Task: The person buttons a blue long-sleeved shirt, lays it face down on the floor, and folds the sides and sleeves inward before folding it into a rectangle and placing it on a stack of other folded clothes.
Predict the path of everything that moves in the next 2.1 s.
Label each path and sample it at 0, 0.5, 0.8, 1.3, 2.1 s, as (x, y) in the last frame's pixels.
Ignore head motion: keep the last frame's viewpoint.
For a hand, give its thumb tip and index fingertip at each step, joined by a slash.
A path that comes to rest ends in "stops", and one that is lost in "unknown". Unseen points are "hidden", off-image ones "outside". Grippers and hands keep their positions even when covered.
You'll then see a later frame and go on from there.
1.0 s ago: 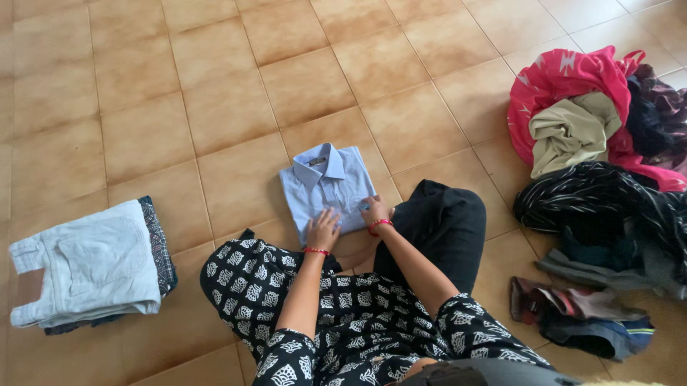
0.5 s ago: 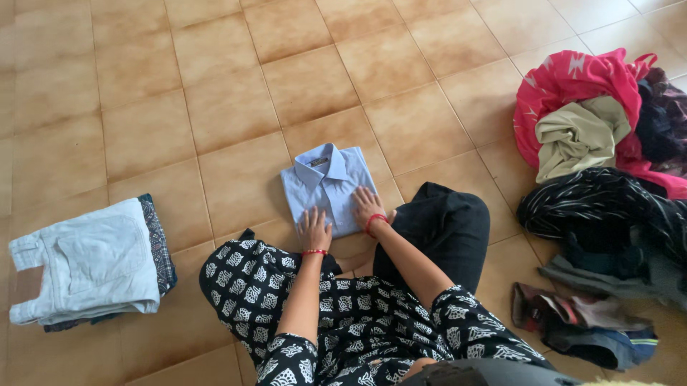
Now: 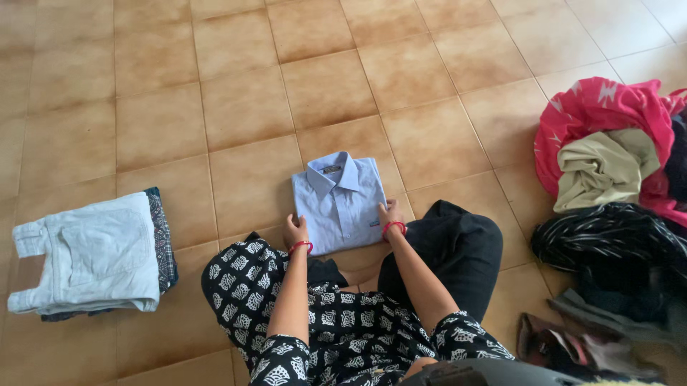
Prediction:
folded blue collared shirt: (340, 205) (338, 213) (319, 222) (138, 217) (103, 245)
left hand: (305, 210)/(292, 210) (309, 215)/(299, 219) (289, 220)/(285, 220) (124, 258)/(115, 256) (88, 283)/(40, 292)
right hand: (377, 201)/(387, 198) (370, 209)/(372, 206) (348, 209)/(347, 204) (184, 169)/(180, 161) (166, 204)/(149, 192)

